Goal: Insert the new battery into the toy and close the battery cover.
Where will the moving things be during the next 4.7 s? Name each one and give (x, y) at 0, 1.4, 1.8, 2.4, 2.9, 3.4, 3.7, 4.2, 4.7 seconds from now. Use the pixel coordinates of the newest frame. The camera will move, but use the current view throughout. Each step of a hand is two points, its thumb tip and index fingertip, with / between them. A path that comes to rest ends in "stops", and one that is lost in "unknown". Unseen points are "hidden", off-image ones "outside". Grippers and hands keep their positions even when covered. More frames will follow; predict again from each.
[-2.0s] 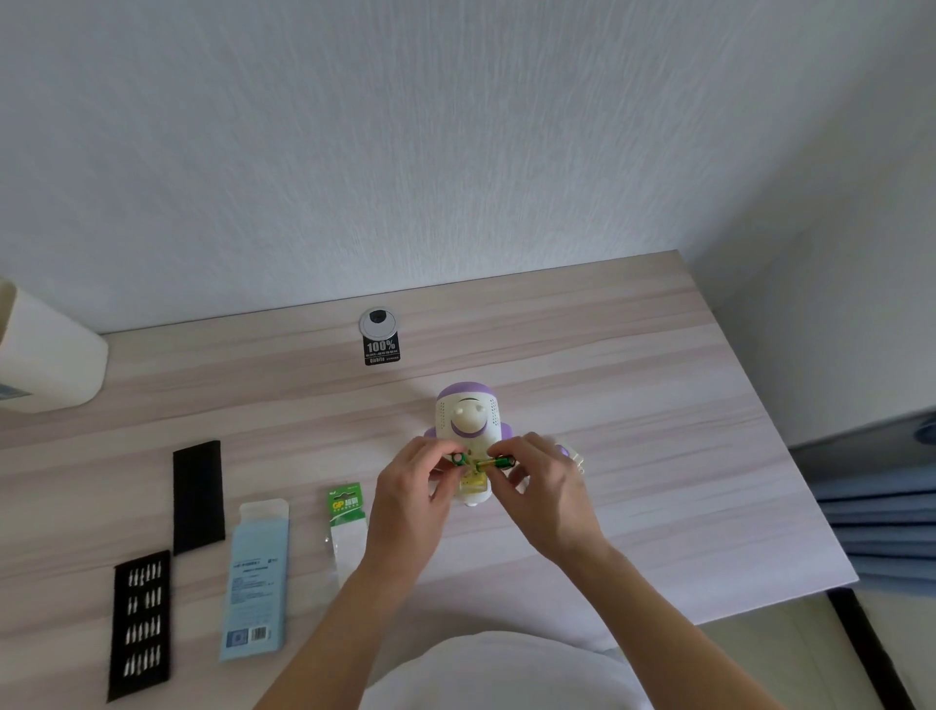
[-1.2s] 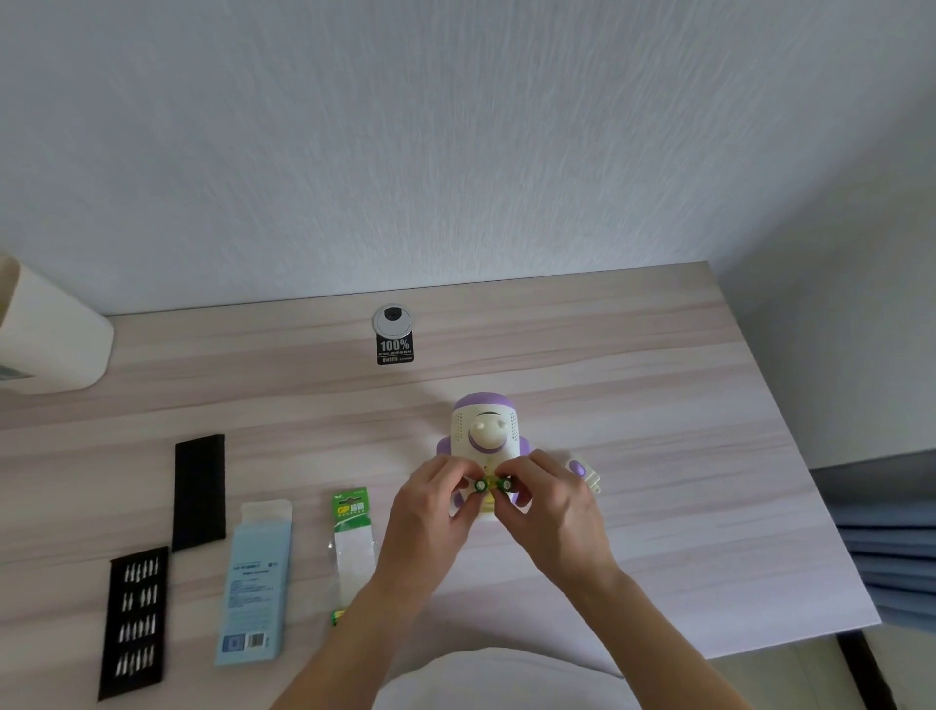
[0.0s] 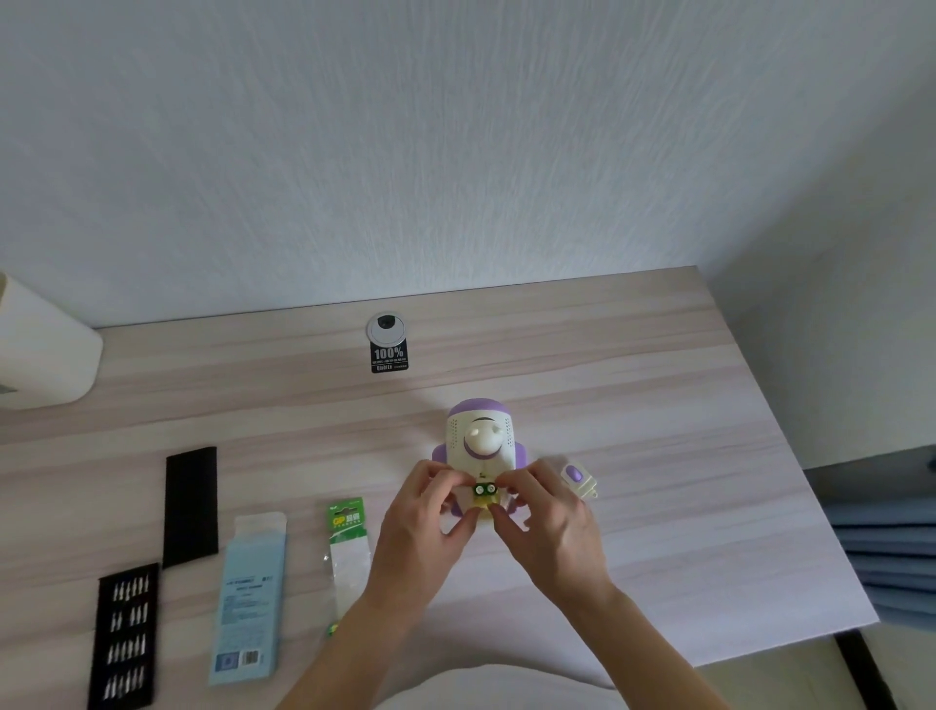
green and gold battery: hidden (346, 637) (344, 643) (333, 629) (351, 575) (445, 566) (473, 561) (473, 530) (454, 528)
green and gold battery: hidden (351, 622) (352, 619) (355, 601) (390, 570) (505, 548) (551, 540) (531, 513) (527, 510)
left hand: (479, 517)/(471, 493) (333, 643)/(335, 636) (331, 648)/(336, 632) (321, 634)/(324, 624) (337, 572)/(350, 559) (431, 552)/(445, 538) (468, 561)/(474, 539) (472, 545)/(478, 524) (473, 534)/(466, 531)
right hand: (499, 508)/(502, 494) (345, 625)/(346, 605) (354, 621)/(359, 605) (359, 604)/(369, 594) (402, 582)/(394, 570) (526, 548)/(516, 546) (543, 551)/(543, 543) (542, 527)/(522, 526) (524, 529)/(520, 516)

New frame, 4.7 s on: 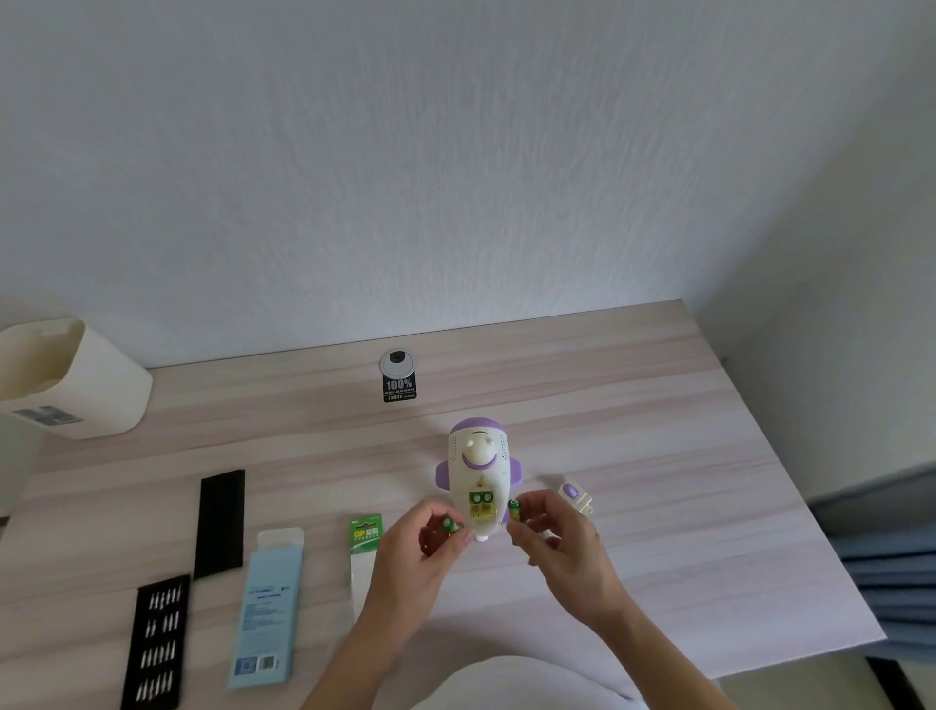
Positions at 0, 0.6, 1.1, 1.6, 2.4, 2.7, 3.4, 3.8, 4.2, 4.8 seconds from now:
green and gold battery: (450, 526) (465, 523) (462, 516) (471, 509) (474, 512) stops
green and gold battery: (515, 509) (507, 530) (503, 524) (500, 514) (501, 508) (493, 510) stops
left hand: (468, 533)/(461, 529) (464, 519)/(469, 506) (466, 523)/(459, 509) (473, 520)/(468, 505) (479, 524)/(469, 509) (478, 523)/(468, 508) (473, 530)/(469, 510) (460, 538)/(447, 511) (489, 530)/(456, 463) (505, 521)/(453, 460)
right hand: (513, 527)/(509, 514) (510, 535)/(496, 507) (501, 530)/(496, 498) (501, 525)/(498, 498) (501, 520)/(500, 502) (485, 521)/(492, 504) (483, 524)/(487, 502) (524, 536)/(535, 513) (583, 527)/(589, 516) (569, 509)/(577, 494)

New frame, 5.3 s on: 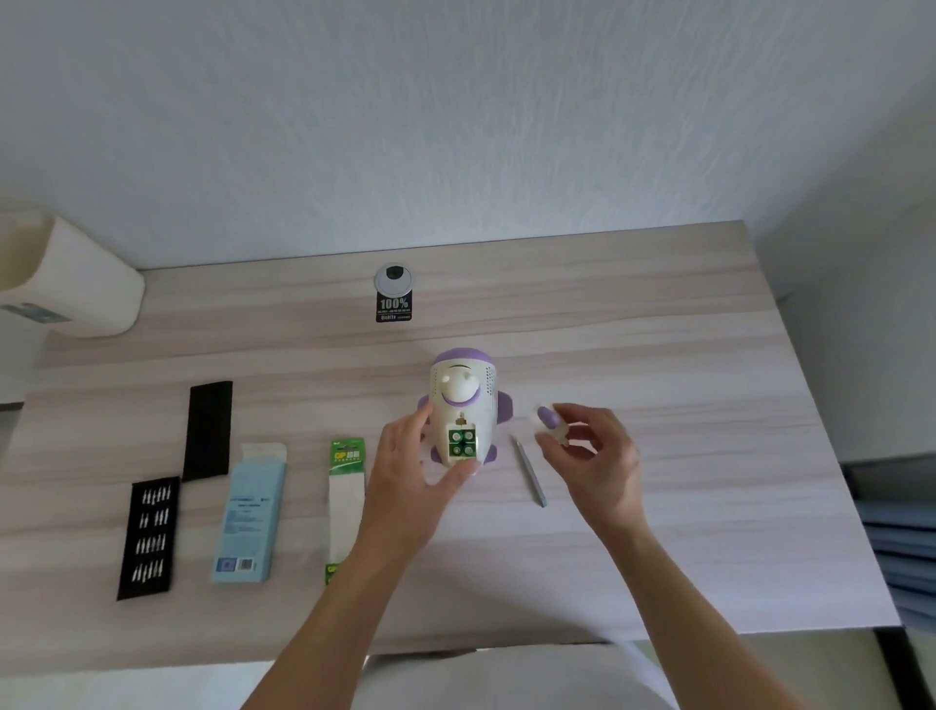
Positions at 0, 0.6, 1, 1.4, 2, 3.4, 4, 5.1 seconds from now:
white and purple battery cover: (550, 422) (434, 469) (439, 477) (446, 440) (458, 451) (462, 449) (461, 446) (456, 444)
left hand: (471, 461)/(433, 406) (417, 463)/(414, 461) (434, 490)/(430, 486) (435, 458)/(427, 436) (457, 470)/(457, 421) (456, 469)/(458, 418) (456, 425)/(448, 367) (460, 425)/(448, 364)
right hand: (543, 442)/(554, 416) (439, 484)/(453, 454) (443, 471)/(459, 458) (467, 430)/(468, 424) (470, 439)/(472, 428) (474, 437)/(480, 442) (475, 427)/(497, 381) (467, 422)/(505, 381)

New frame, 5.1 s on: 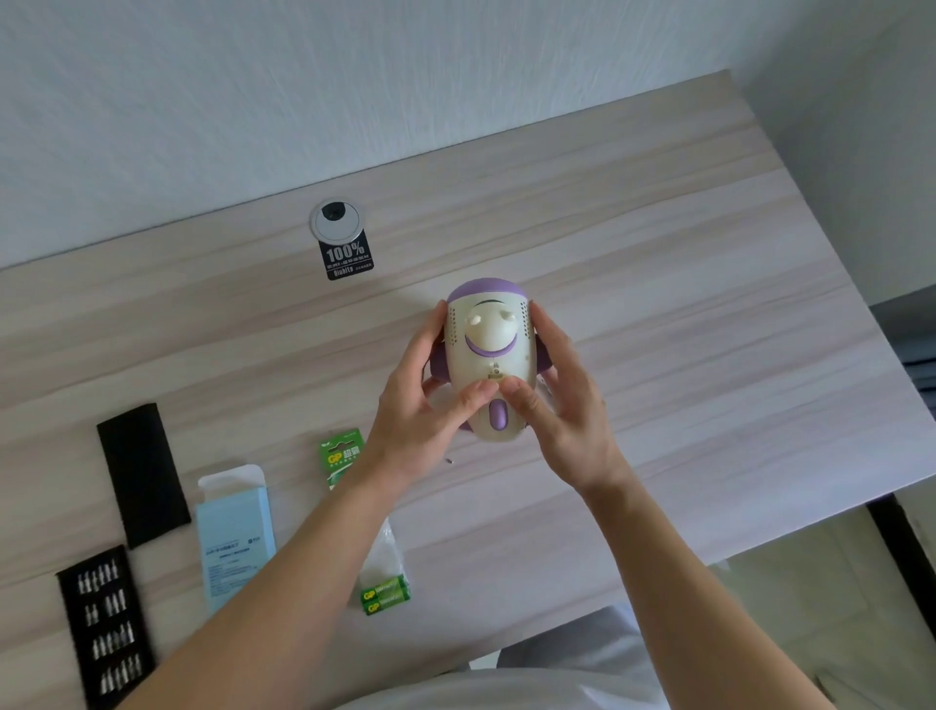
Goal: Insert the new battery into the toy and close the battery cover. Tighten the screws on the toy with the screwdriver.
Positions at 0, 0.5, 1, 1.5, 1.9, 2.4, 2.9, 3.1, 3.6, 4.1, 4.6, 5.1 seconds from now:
left hand: (497, 383)/(454, 308) (501, 397)/(454, 310) (494, 384)/(449, 305) (487, 389)/(443, 311) (515, 387)/(448, 300) (510, 386)/(452, 308) (494, 390)/(454, 304) (503, 390)/(462, 302) (497, 387)/(441, 314) (424, 385)/(397, 354) (459, 474)/(443, 455) (443, 461)/(444, 463)
right hand: (505, 377)/(531, 314) (519, 373)/(535, 314) (509, 376)/(524, 311) (507, 367)/(522, 309) (506, 373)/(524, 315) (509, 371)/(528, 317) (517, 372)/(528, 313) (504, 381)/(526, 313) (510, 377)/(520, 313) (603, 362)/(606, 333) (585, 437)/(582, 433) (581, 425)/(587, 421)

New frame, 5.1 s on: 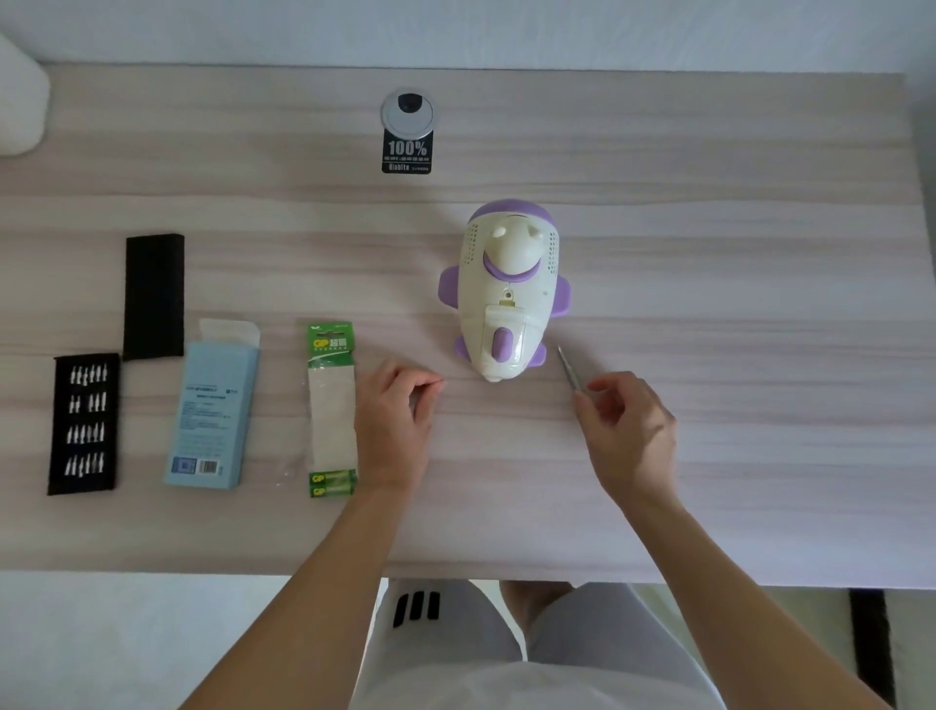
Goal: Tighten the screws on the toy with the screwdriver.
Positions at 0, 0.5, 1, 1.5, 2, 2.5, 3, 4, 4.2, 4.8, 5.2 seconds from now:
gray precision screwdriver: (575, 381) (588, 366) (597, 353) (591, 265) (567, 255) (565, 253) (561, 254) (559, 257) (567, 265) (628, 331) (558, 324)
tiny screw: (437, 385) (409, 360) (432, 305) (505, 282) (514, 285) (507, 286) stops
left hand: (433, 386)/(432, 387) (396, 364)/(400, 364) (426, 309)/(422, 309) (491, 289)/(498, 285) (498, 295)/(507, 279) (490, 297)/(498, 281) (499, 298)/(498, 281) (504, 313)/(482, 290) (498, 313)/(481, 285) (521, 322)/(515, 195) (510, 323)/(517, 213)
right hand: (583, 399)/(591, 397) (591, 370)/(598, 384) (602, 361)/(594, 369) (590, 279)/(570, 276) (568, 268)/(547, 262) (566, 266)/(545, 262) (560, 267)/(542, 262) (558, 270)/(540, 267) (564, 279)/(547, 268) (606, 341)/(613, 326) (560, 329)/(559, 327)

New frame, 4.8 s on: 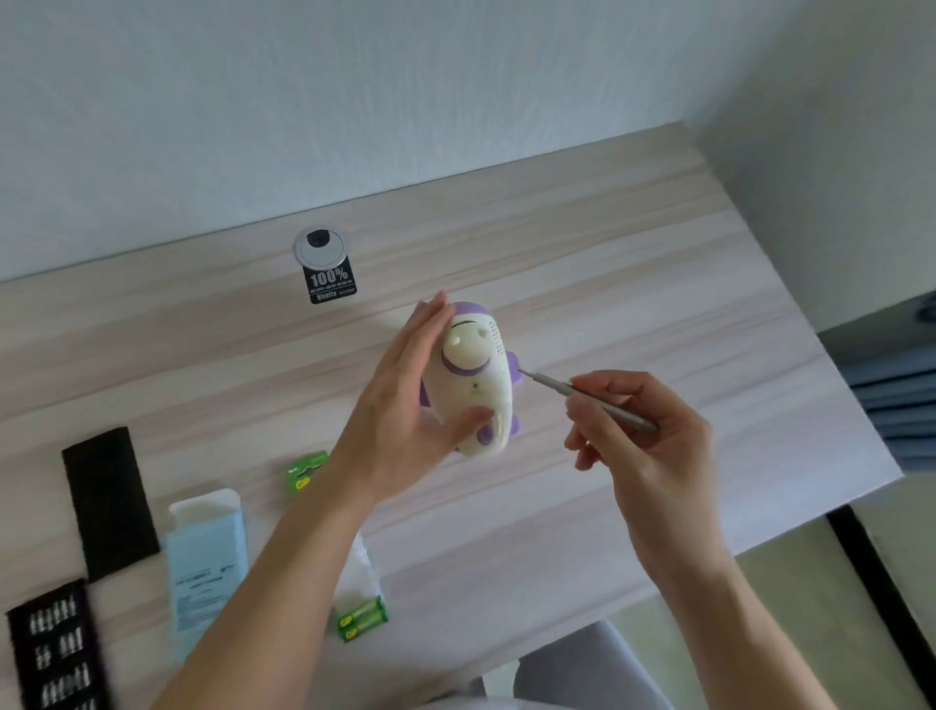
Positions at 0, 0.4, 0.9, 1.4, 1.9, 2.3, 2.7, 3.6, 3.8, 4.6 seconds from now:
gray precision screwdriver: (589, 400) (549, 413) (528, 398) (520, 399) (515, 393) (514, 395) (516, 384) (494, 377) (503, 377) (490, 370)
left hand: (497, 411)/(452, 307) (483, 410)/(456, 318) stops
right hand: (571, 405)/(573, 394) (533, 408)/(532, 408) (520, 390)/(513, 400) (509, 388)/(507, 401) (503, 382)/(503, 399) (502, 386)/(501, 401) (500, 386)/(508, 401) (474, 385)/(485, 381) (467, 375)/(517, 398) (473, 372)/(480, 369)

